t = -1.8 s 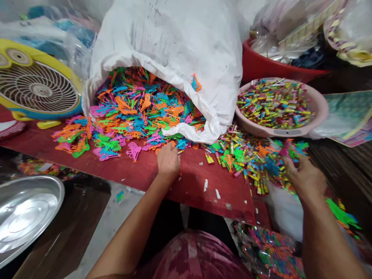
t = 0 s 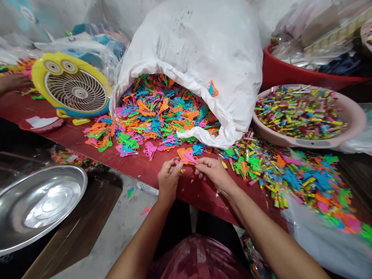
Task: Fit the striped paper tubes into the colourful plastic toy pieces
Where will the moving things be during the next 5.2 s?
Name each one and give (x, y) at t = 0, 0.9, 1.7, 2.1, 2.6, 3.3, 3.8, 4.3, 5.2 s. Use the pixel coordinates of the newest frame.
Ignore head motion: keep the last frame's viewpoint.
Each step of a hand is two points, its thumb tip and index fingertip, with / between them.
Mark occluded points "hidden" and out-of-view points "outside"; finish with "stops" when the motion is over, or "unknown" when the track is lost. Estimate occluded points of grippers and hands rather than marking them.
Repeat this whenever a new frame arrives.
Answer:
orange and pink plastic toy pieces: (187, 157) (219, 167) (216, 168) (214, 166) (288, 162) hidden hidden hidden hidden
orange plastic toy pieces: hidden (188, 153) (188, 153) (188, 153) (188, 153) (208, 170) (251, 170) (242, 169) (226, 169)
striped paper tube: (177, 167) (203, 166) (206, 169) hidden hidden hidden hidden hidden hidden
striped paper tube: hidden hidden hidden hidden hidden hidden (225, 166) (216, 169) (216, 171)
left hand: (182, 163)/(180, 160) (207, 170)/(207, 166) (208, 171)/(210, 168) (206, 172)/(209, 171) (191, 162)/(190, 157) (201, 173)/(203, 166) (223, 166)/(223, 166) (219, 171)/(218, 169) (216, 175)/(219, 173)
right hand: (194, 165)/(194, 167) (218, 171)/(216, 175) (216, 174)/(220, 182) (214, 171)/(218, 181) (283, 165)/(282, 170) (210, 171)/(205, 170) (246, 175)/(240, 175) (236, 174)/(234, 176) (225, 175)/(225, 182)

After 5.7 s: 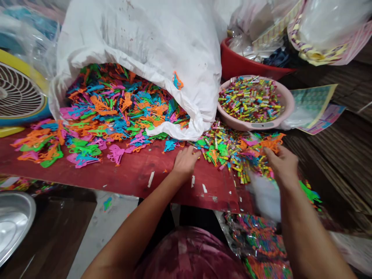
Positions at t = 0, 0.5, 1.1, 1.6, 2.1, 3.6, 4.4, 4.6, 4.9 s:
blue plastic toy piece: (170, 145) (170, 145) (177, 146) (193, 148) (244, 143) hidden hidden hidden hidden
blue and pink plastic toy pieces: hidden hidden hidden (187, 159) (187, 159) (193, 160) (230, 150) hidden hidden
striped paper tube: hidden (175, 162) (169, 157) (167, 156) (168, 156) (181, 164) hidden hidden hidden
left hand: (193, 159)/(198, 156) (178, 163)/(178, 161) (174, 158)/(171, 155) (173, 156)/(170, 155) (172, 156)/(169, 155) (184, 166)/(185, 165) (178, 162)/(183, 156) (182, 158)/(186, 156) (184, 154)/(184, 155)
right hand: (260, 149)/(264, 154) (181, 149)/(173, 143) (180, 154)/(177, 146) (197, 149)/(197, 151) (251, 140)/(258, 136) (189, 164)/(188, 172) (226, 153)/(221, 164) unknown

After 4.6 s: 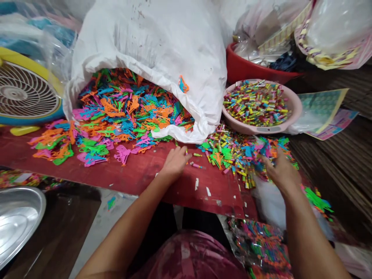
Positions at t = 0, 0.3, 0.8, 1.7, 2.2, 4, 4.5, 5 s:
blue and orange plastic toy pieces: (178, 161) (178, 161) (179, 163) (194, 156) (193, 168) (210, 162) hidden hidden
striped paper tube: hidden hidden (164, 162) (187, 163) (190, 170) (196, 167) hidden hidden
left hand: (186, 159)/(190, 157) (188, 156)/(189, 157) (171, 162)/(168, 158) (192, 166)/(193, 163) (196, 173)/(196, 174) (195, 168)/(197, 162) (194, 155)/(195, 155) (168, 161)/(171, 164)

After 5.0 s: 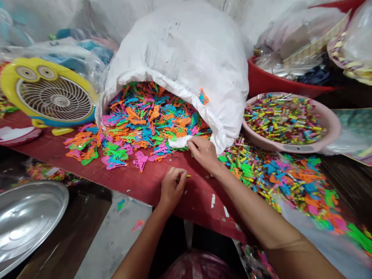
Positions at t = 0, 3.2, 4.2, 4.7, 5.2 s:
orange and green plastic toy pieces: hidden (197, 176) (201, 178) (205, 183) (202, 180)
striped paper tube: (187, 176) (180, 178) (190, 182) (193, 186) (194, 188)
left hand: (185, 173)/(187, 175) (188, 181)/(186, 175) (192, 185)/(195, 182) (196, 188)/(200, 191) (195, 190)/(199, 189)
right hand: (190, 140)/(189, 145) (194, 184)/(195, 186) (202, 186)/(202, 190) (205, 191)/(204, 196) (201, 189)/(201, 195)

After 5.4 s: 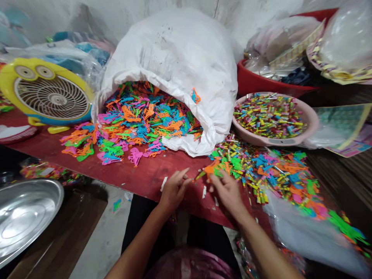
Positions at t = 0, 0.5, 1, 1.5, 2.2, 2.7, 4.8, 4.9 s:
orange and green plastic toy pieces: (215, 168) (271, 157) hidden hidden hidden hidden hidden hidden
blue and orange plastic toy pieces: hidden hidden hidden hidden (190, 146) (190, 167) (279, 160) hidden
left hand: (188, 178)/(191, 171) (205, 168)/(205, 169) (181, 169)/(181, 168) (179, 167)/(178, 161) (176, 164)/(175, 161) (186, 171)/(184, 167) (218, 162)/(214, 161) (217, 164)/(214, 162)
right hand: (212, 173)/(211, 178) (271, 161)/(274, 155) (181, 137)/(180, 132) (178, 136)/(177, 130) (191, 142)/(188, 143) (187, 172)/(187, 167) (280, 162)/(285, 155) (261, 157)/(261, 149)

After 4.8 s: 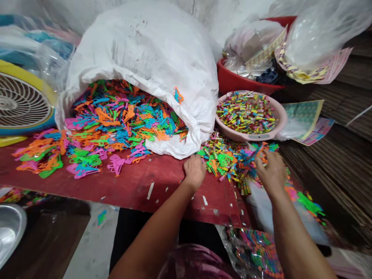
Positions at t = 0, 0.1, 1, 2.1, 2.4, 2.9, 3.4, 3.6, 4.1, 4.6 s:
blue and green plastic toy pieces: hidden hidden hidden (171, 164) (177, 171) (177, 172) (179, 161) (183, 163) (182, 165) (182, 166)
striped paper tube: hidden hidden hidden (163, 176) (168, 169) (164, 164) (170, 167) stops
left hand: (204, 161)/(200, 160) (203, 163)/(201, 161) (192, 169)/(196, 165) (165, 166)/(164, 171) (171, 171)/(170, 173) (168, 166)/(168, 165) (172, 169)/(176, 165) (172, 169)/(175, 166) (174, 171)/(177, 169) (173, 170)/(175, 171)
right hand: (258, 156)/(261, 149) (241, 153)/(242, 145) (171, 133)/(173, 129) (179, 175)/(178, 181) (186, 170)/(172, 167) (187, 169)/(187, 172) (179, 168)/(180, 170) (181, 171)/(184, 176) (181, 174)/(182, 182) (180, 175)/(182, 182)

